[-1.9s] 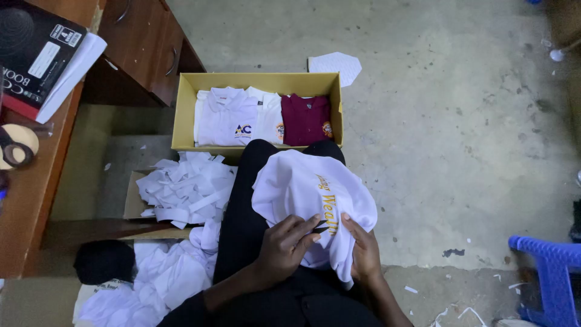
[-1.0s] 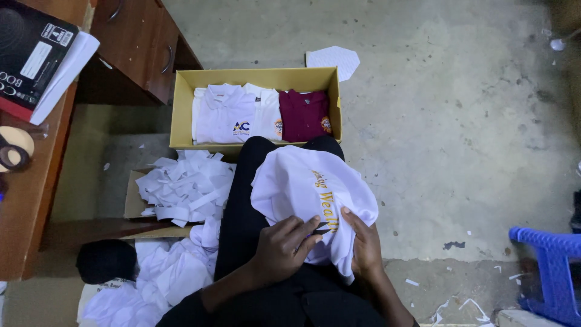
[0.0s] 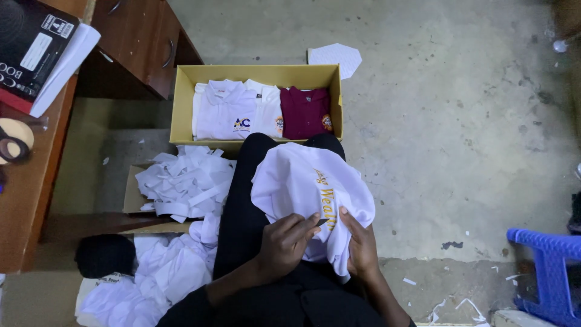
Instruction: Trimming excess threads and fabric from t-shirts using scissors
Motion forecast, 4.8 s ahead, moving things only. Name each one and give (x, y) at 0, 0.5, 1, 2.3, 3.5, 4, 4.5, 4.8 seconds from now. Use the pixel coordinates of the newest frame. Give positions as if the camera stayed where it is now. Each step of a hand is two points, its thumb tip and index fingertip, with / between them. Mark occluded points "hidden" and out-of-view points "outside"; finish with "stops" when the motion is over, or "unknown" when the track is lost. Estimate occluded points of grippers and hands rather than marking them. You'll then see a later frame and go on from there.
white embroidered polo shirt: (312, 194) (312, 195) (314, 194) (313, 195) (314, 204) (303, 203) (303, 219) (294, 189)
purple thread snips: (316, 224) (314, 224) (315, 232) (316, 231) (149, 167) (2, 199) stops
left hand: (319, 227)/(318, 214) (318, 227)/(319, 214) (322, 235)/(320, 218) (320, 235)/(320, 217) (155, 173)/(145, 161) (94, 173)/(99, 172) (289, 161)/(291, 164) (301, 231)/(303, 228)
right hand: (341, 209)/(338, 191) (341, 210)/(337, 192) (343, 206)/(340, 190) (348, 206)/(339, 199) (332, 236)/(342, 203) (305, 258)/(306, 214) (297, 227)/(290, 210) (342, 148)/(309, 150)

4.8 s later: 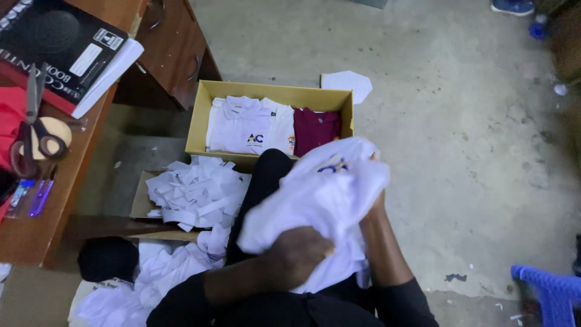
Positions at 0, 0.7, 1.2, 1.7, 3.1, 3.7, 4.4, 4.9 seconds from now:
white embroidered polo shirt: (318, 207) (337, 221) (331, 211) (337, 201) (332, 226) (331, 219) stops
purple thread snips: (43, 193) (43, 193) (43, 193) (43, 193) (313, 248) (321, 266) (325, 265) (320, 269)
left hand: (327, 247)/(329, 244) (313, 209)/(312, 190) (301, 210)/(285, 227) (119, 190)/(114, 175) (319, 266)/(328, 231) (328, 276)/(332, 250) (327, 272)/(333, 251) (325, 277)/(330, 254)
right hand: (363, 172)/(330, 171) (374, 187)/(337, 188) (328, 236)/(317, 213) (343, 234)/(355, 225) (365, 296)/(362, 305) (352, 299)/(350, 291) (352, 300)/(350, 296) (344, 295)/(344, 291)

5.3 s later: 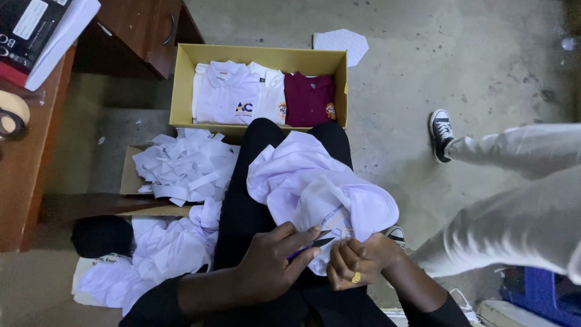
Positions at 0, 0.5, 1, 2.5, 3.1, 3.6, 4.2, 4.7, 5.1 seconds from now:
purple thread snips: (311, 243) (311, 239) (312, 238) (310, 241) (309, 242) (315, 241) (303, 235) (326, 255) (315, 212)
left hand: (317, 251)/(319, 227) (315, 244)/(318, 225) (315, 244)/(318, 224) (313, 247)/(317, 229) (314, 248)/(318, 230) (313, 245)/(320, 230) (310, 240)/(316, 220) (337, 258)/(344, 246) (331, 215)/(325, 188)
right hand: (332, 270)/(333, 262) (333, 267)/(332, 259) (333, 269)/(333, 261) (336, 269)/(334, 265) (338, 267)/(337, 266) (335, 269)/(337, 267) (340, 269)/(340, 265) (358, 214)/(356, 219) (341, 214)/(334, 207)

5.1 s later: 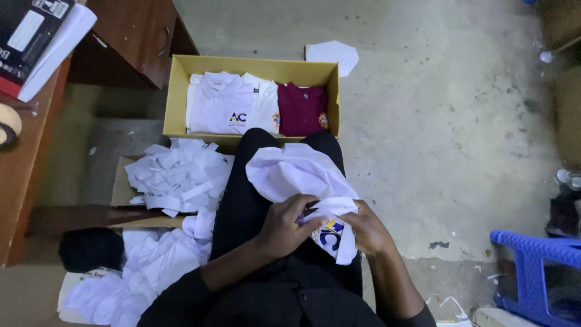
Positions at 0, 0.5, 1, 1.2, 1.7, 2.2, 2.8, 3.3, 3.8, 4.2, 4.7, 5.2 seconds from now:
white embroidered polo shirt: (307, 186) (318, 197) (324, 190) (323, 190) (325, 190) (323, 190) (323, 190) stops
purple thread snips: (307, 215) (291, 173) (317, 222) (323, 217) (323, 216) (322, 216) (321, 216) (320, 215) (320, 217) (319, 214) (311, 220) (290, 203)
left hand: (323, 219)/(317, 192) (302, 179)/(299, 151) (326, 227)/(327, 200) (326, 226)/(328, 200) (324, 223)/(326, 199) (323, 224)/(325, 198) (322, 224)/(324, 200) (320, 223)/(323, 199) (322, 226)/(325, 201) (319, 222)/(323, 197) (315, 217)/(322, 202) (308, 199)/(306, 207)
right hand: (333, 217)/(326, 210) (337, 209)/(329, 194) (349, 208)/(349, 191) (346, 208)/(347, 190) (347, 207)/(348, 191) (345, 207)/(348, 190) (345, 208)/(345, 191) (342, 209)/(344, 192) (345, 209)/(345, 192) (343, 209)/(345, 193) (338, 212)/(340, 195) (335, 213)/(338, 195)

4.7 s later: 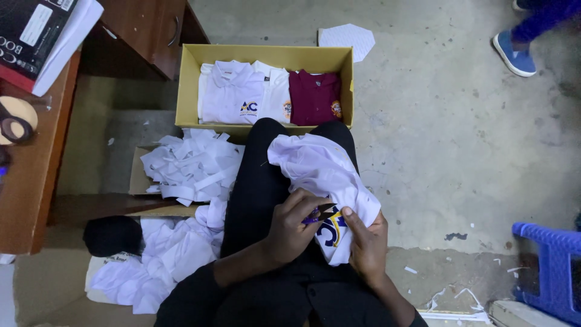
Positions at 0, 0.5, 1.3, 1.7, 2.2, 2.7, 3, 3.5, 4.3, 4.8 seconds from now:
purple thread snips: (317, 215) (295, 198) (320, 204) (320, 204) (320, 205) (329, 220) (330, 221) (329, 217) (324, 216) (311, 204)
left hand: (322, 212)/(329, 198) (314, 195)/(312, 202) (321, 211)/(321, 191) (321, 211)/(321, 190) (321, 209)/(323, 190) (329, 227)/(333, 205) (331, 227)/(334, 205) (330, 223)/(333, 205) (325, 220)/(330, 205) (317, 212)/(334, 207)
right hand: (345, 208)/(348, 190) (342, 209)/(346, 190) (346, 202)/(343, 184) (347, 202)/(346, 184) (346, 203)/(345, 184) (351, 198)/(347, 185) (353, 196)/(348, 186) (350, 197)/(346, 185) (361, 191)/(357, 184) (359, 194)/(356, 189)

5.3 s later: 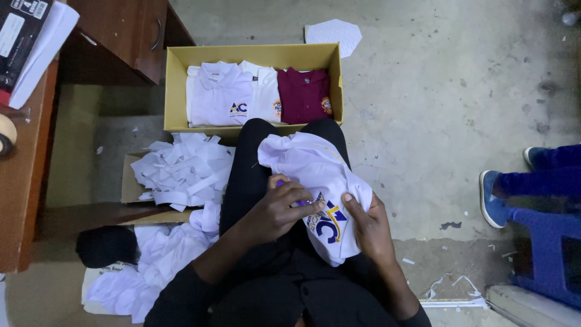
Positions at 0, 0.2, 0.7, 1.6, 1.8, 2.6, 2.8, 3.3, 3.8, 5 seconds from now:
left hand: (307, 212)/(322, 206) (313, 213)/(324, 203) (318, 213)/(326, 205) (314, 217)/(317, 199) (316, 214)/(319, 200) (310, 209)/(313, 191) (309, 209)/(313, 191) (310, 207)/(314, 193) (310, 204)/(315, 192) (274, 177)/(261, 152)
right hand: (344, 193)/(341, 191) (338, 193)/(339, 190) (347, 189)/(346, 188) (351, 193)/(329, 179) (338, 198)/(331, 185) (338, 193)/(334, 187) (348, 193)/(349, 192) (340, 193)/(339, 192) (336, 197)/(333, 190) (345, 179)/(326, 175)

